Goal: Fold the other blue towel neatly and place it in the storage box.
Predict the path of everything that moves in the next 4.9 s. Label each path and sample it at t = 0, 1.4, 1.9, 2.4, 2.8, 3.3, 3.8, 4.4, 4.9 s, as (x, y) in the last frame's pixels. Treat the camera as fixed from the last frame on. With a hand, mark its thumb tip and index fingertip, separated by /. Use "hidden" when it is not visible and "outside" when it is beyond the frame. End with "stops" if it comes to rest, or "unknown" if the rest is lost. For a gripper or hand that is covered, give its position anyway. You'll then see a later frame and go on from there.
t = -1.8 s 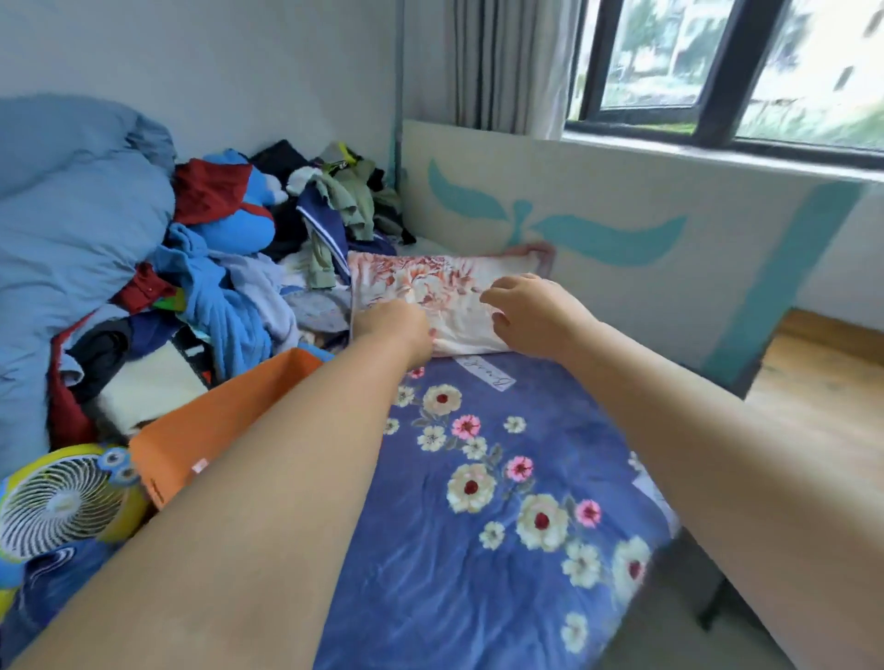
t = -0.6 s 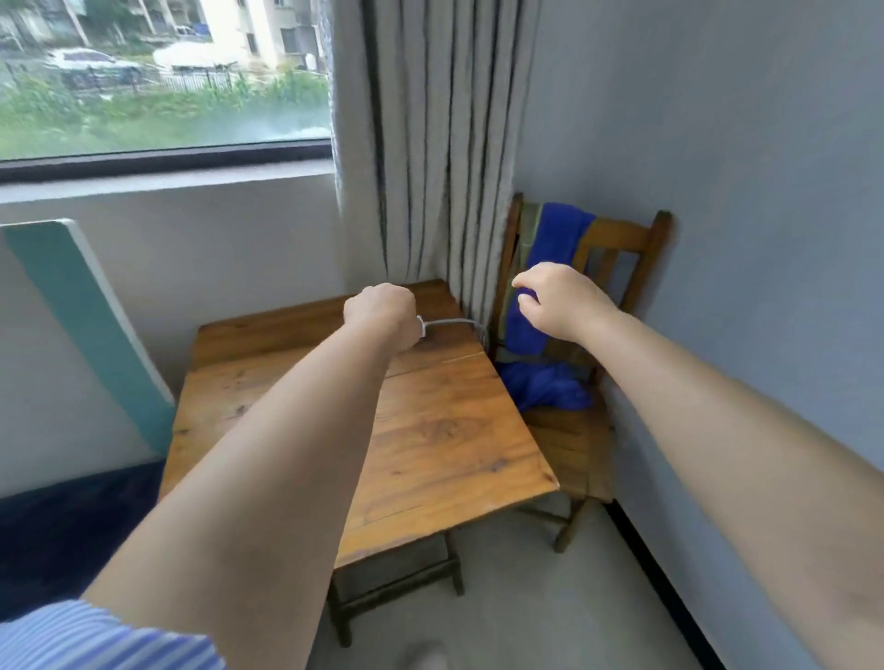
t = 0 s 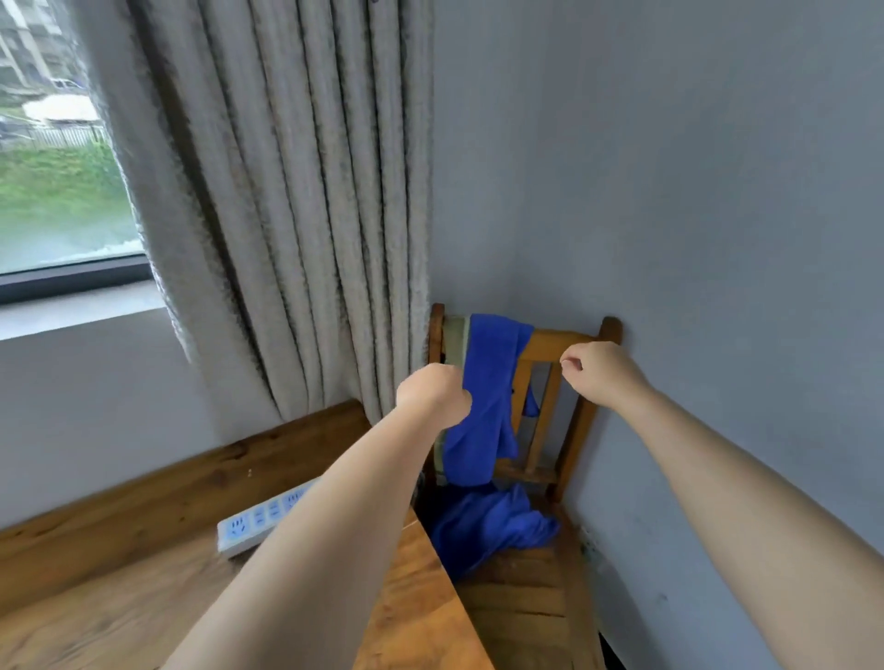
blue towel: (486, 394) (524, 376) (553, 374) (549, 376) (519, 371) outside outside outside outside
left hand: (453, 384)/(451, 397) (484, 335)/(467, 336) (518, 339)/(513, 350) (512, 329)/(522, 335) (462, 308)/(475, 317) (46, 592)/(59, 625) outside outside outside
right hand: (571, 361)/(571, 378) (543, 322)/(553, 325) (594, 329)/(603, 331) (592, 362)/(592, 355) (582, 310)/(586, 317) (365, 454)/(359, 453) (22, 555)/(30, 564) (53, 581)/(61, 590) outside

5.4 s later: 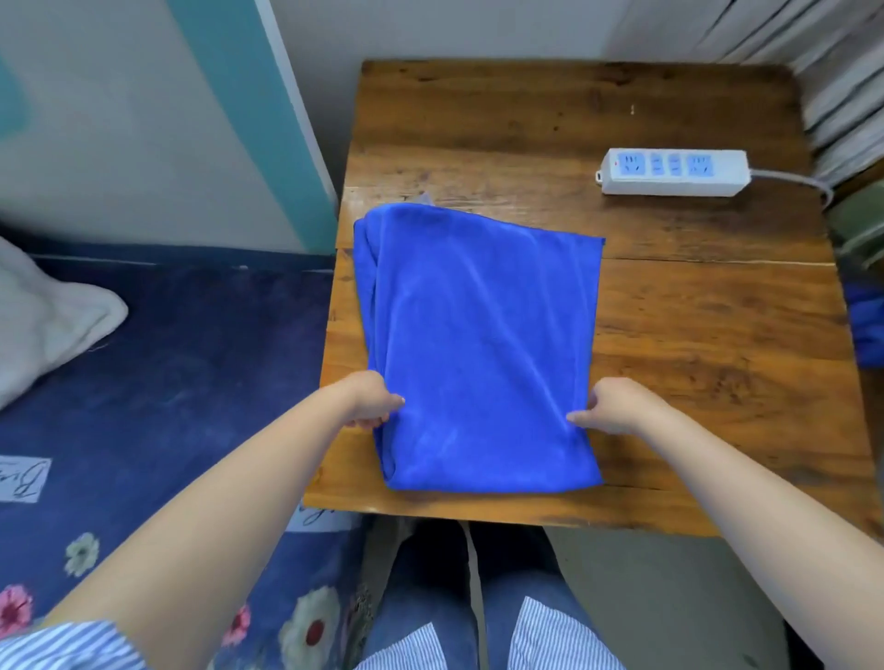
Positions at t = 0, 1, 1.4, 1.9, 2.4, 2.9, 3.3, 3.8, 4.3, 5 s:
blue towel: (483, 352) (484, 358) (476, 359) (481, 366) (474, 377) (459, 384) (456, 231) (459, 52) (461, 332) (469, 396)
left hand: (400, 399)/(383, 419) (413, 406)/(389, 412) (414, 455)/(416, 454) (426, 452)/(449, 424) (416, 466)/(464, 454) (308, 414)/(325, 390) (305, 41)/(312, 39) outside (323, 399)/(323, 410) (351, 355)/(351, 362)
right hand: (567, 417)/(598, 425) (553, 387)/(580, 340) (581, 464)/(595, 472) (633, 412)/(626, 419) (639, 426)/(633, 432) (602, 410)/(606, 408) (628, 58)/(615, 59) outside/(674, 18) (605, 400)/(577, 380) (575, 371)/(576, 373)

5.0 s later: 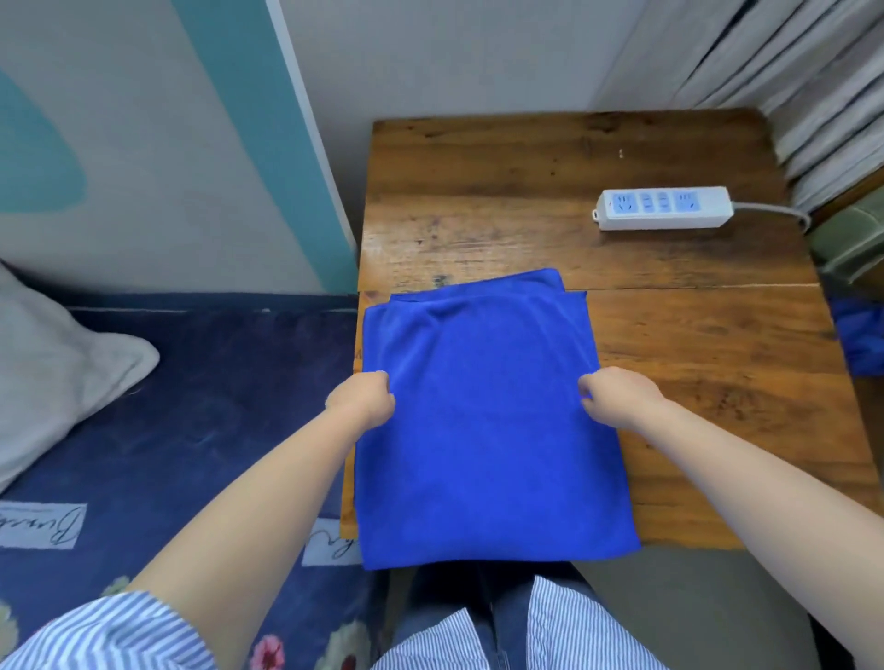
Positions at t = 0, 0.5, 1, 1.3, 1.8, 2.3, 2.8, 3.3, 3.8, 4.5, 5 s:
blue towel: (490, 421) (490, 408) (497, 410) (496, 419) (497, 413) (479, 413) (468, 404) (470, 404) (469, 406) (473, 418) (472, 383)
left hand: (381, 389)/(380, 395) (371, 318)/(374, 304) (456, 328)/(468, 325) (432, 308)/(432, 306) (405, 311)/(393, 315) (355, 305)/(358, 308) (335, 309)/(343, 314) (332, 314)/(336, 307) (329, 318)/(343, 329) (322, 312)/(328, 315) (327, 237)/(333, 245)
right hand: (589, 394)/(589, 395) (563, 298)/(555, 282) (585, 324)/(578, 323) (606, 344)/(596, 343) (604, 311)/(593, 308) (540, 276)/(535, 283) (547, 275)/(547, 272) (547, 273)/(543, 274) (539, 282)/(536, 284) (545, 279)/(558, 285) (608, 230)/(599, 232)

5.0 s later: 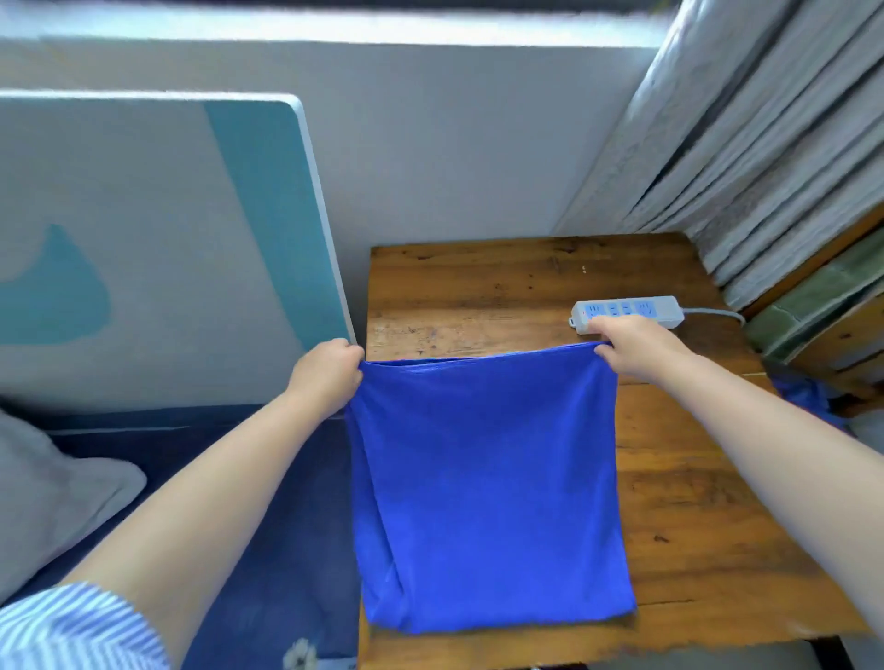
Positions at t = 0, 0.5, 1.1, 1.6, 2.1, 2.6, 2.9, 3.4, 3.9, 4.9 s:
blue towel: (490, 490) (561, 158) (565, 240) (559, 250) (542, 318) (512, 197) (501, 315) (493, 426) (497, 456) (505, 444)
left hand: (347, 356)/(350, 362) (338, 57)/(353, 53) outside/(325, 11) (362, 124)/(384, 145) (352, 181)/(379, 197) (324, 144)/(340, 151) (356, 350)/(370, 358) (359, 524)/(353, 538) (388, 460)/(385, 471) (406, 354)/(395, 355)
right hand: (597, 342)/(589, 343) (839, 57)/(815, 51) outside/(862, 20) (783, 125)/(747, 134) (718, 170)/(689, 173) (689, 146)/(668, 140) (642, 334)/(630, 340) (631, 522)/(634, 542) (600, 502)/(598, 510) (584, 341)/(580, 338)

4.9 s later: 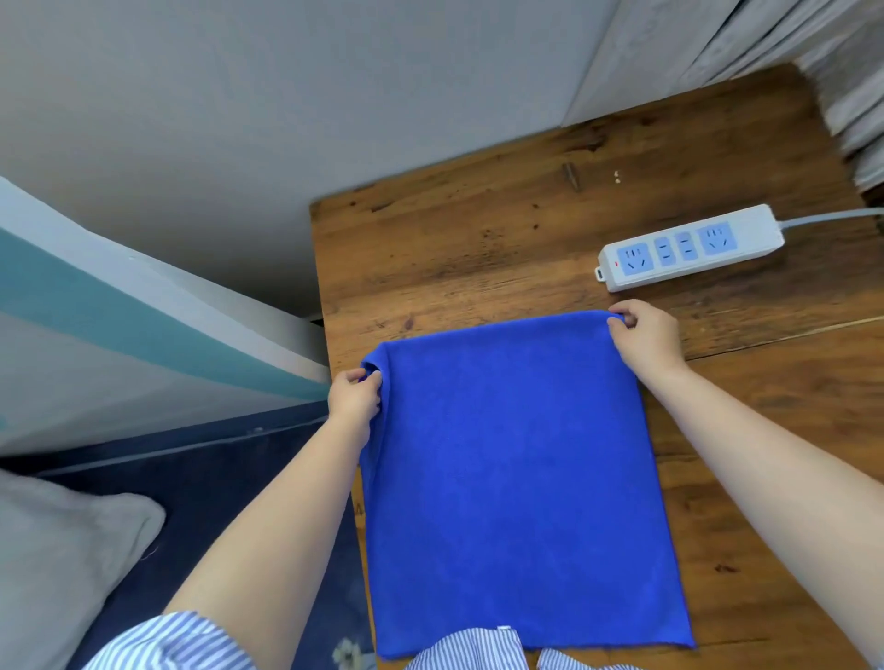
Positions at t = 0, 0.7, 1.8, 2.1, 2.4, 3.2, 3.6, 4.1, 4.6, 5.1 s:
blue towel: (514, 483) (507, 484) (509, 496) (511, 522) (511, 555) (513, 550) stops
left hand: (377, 375)/(367, 372) (335, 361)/(332, 356) (343, 387)/(348, 381) (344, 479)/(347, 471) (347, 562)/(345, 561) (363, 660)/(370, 655) (429, 566)/(430, 533) (423, 518)/(406, 475) (507, 572)/(491, 513) (527, 578)/(511, 517)
right hand: (615, 316)/(611, 306) (621, 316)/(613, 305) (643, 341)/(626, 343) (687, 441)/(665, 434) (728, 551)/(704, 541) outside/(698, 650) (598, 596)/(594, 560) (566, 506)/(571, 458) (636, 587)/(690, 551) (639, 582)/(661, 585)

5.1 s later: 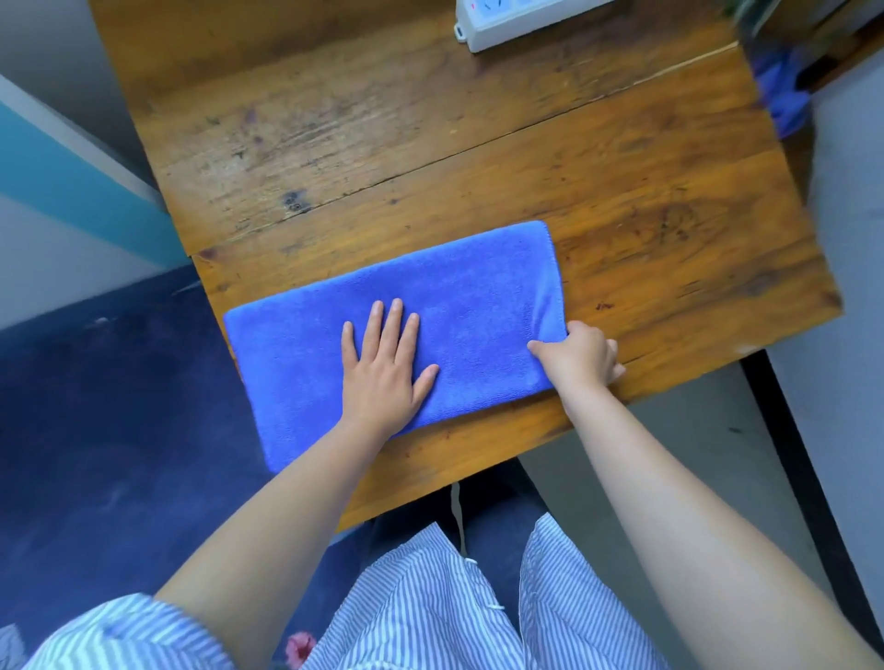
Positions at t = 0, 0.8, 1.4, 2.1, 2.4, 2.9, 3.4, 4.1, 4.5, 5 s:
blue towel: (414, 338) (379, 322) (354, 331) (342, 341) (342, 341) (342, 341) (345, 335) outside outside outside
left hand: (430, 365)/(407, 314) (277, 237)/(310, 255) (279, 309)/(262, 307) (279, 362)/(266, 333) (346, 388)/(324, 345) (352, 435)/(348, 417) (363, 487)/(354, 440) outside outside unknown
right hand: (533, 338)/(553, 340) (399, 379)/(386, 363) (346, 416)/(337, 409) (361, 308)/(347, 283) (377, 294)/(356, 255) (475, 392)/(435, 389) (437, 363)/(410, 366) outside outside outside

